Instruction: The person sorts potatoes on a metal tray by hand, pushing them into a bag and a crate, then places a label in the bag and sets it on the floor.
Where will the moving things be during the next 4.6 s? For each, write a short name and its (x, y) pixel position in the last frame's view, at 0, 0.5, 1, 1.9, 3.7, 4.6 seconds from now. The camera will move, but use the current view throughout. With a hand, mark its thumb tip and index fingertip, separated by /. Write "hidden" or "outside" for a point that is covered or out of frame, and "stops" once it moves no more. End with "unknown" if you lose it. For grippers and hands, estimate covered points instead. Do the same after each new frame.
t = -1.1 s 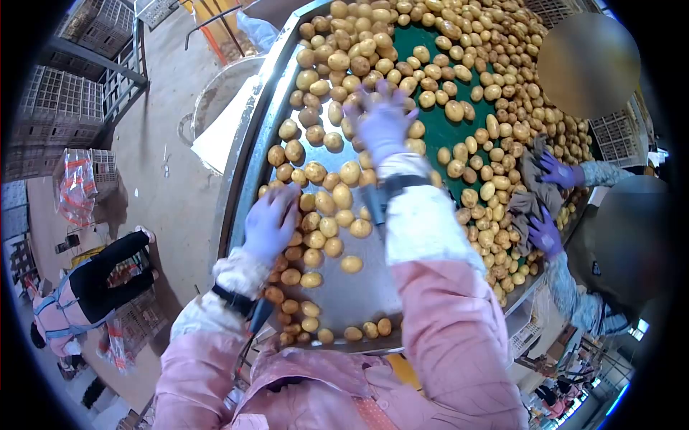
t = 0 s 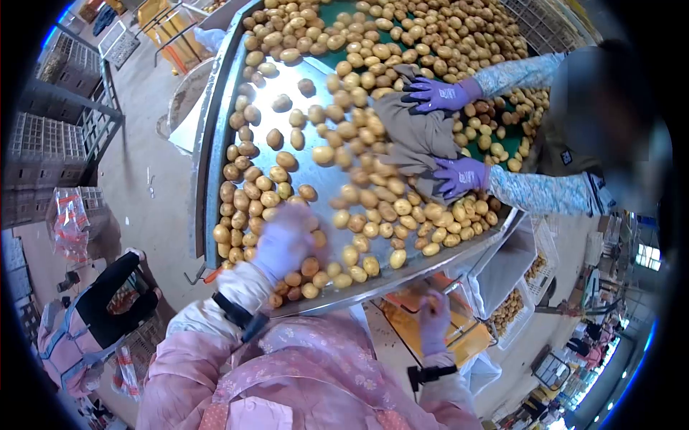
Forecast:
left hand: (308, 243)/(312, 225) (295, 224)/(294, 211) (302, 209)/(315, 209) (341, 295)/(361, 279) (320, 286)/(335, 267) (259, 261)/(263, 245)
right hand: (420, 301)/(432, 288) (356, 229)/(360, 213) (334, 206)/(343, 191) (478, 286)/(482, 278) (416, 290)/(417, 282) (439, 299)/(447, 290)

